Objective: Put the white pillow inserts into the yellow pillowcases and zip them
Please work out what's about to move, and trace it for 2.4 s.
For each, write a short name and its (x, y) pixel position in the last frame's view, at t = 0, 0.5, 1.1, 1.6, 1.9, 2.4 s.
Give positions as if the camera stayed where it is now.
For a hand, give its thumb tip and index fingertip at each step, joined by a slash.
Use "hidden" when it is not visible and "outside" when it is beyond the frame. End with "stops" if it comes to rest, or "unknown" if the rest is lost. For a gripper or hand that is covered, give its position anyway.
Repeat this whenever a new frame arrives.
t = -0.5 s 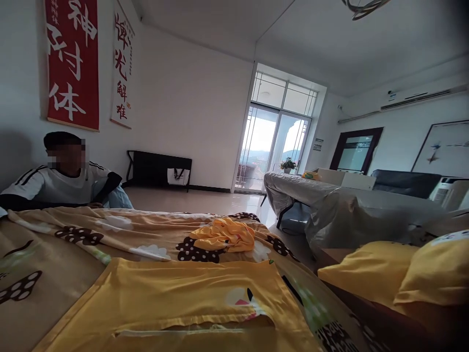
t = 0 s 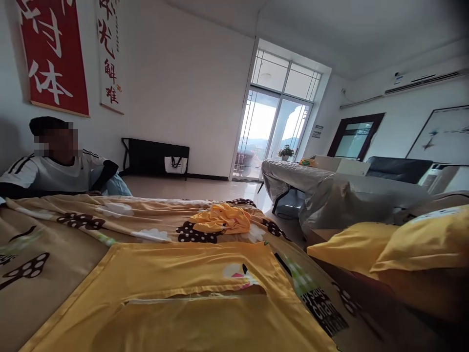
yellow zippered pillowcase: hidden hidden (197, 297) (197, 301) (200, 302) (204, 304)

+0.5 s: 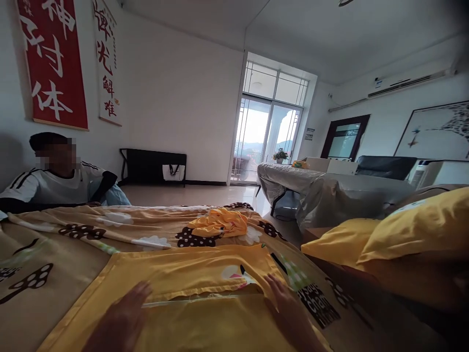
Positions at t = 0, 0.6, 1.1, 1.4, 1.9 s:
yellow zippered pillowcase: hidden (198, 300) (198, 304) (200, 306) (205, 307)

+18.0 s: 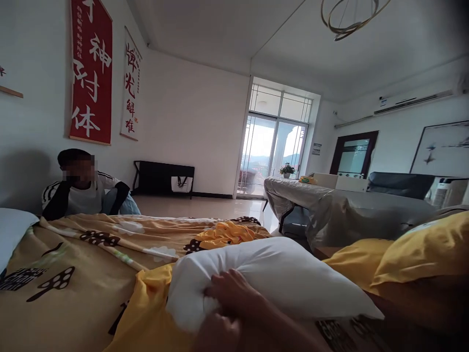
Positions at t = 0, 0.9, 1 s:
white pillow insert with navy stripe: (271, 279) (259, 302) (258, 301)
right hand: (217, 301)/(213, 301) (207, 270)/(205, 254) (206, 277)/(203, 261)

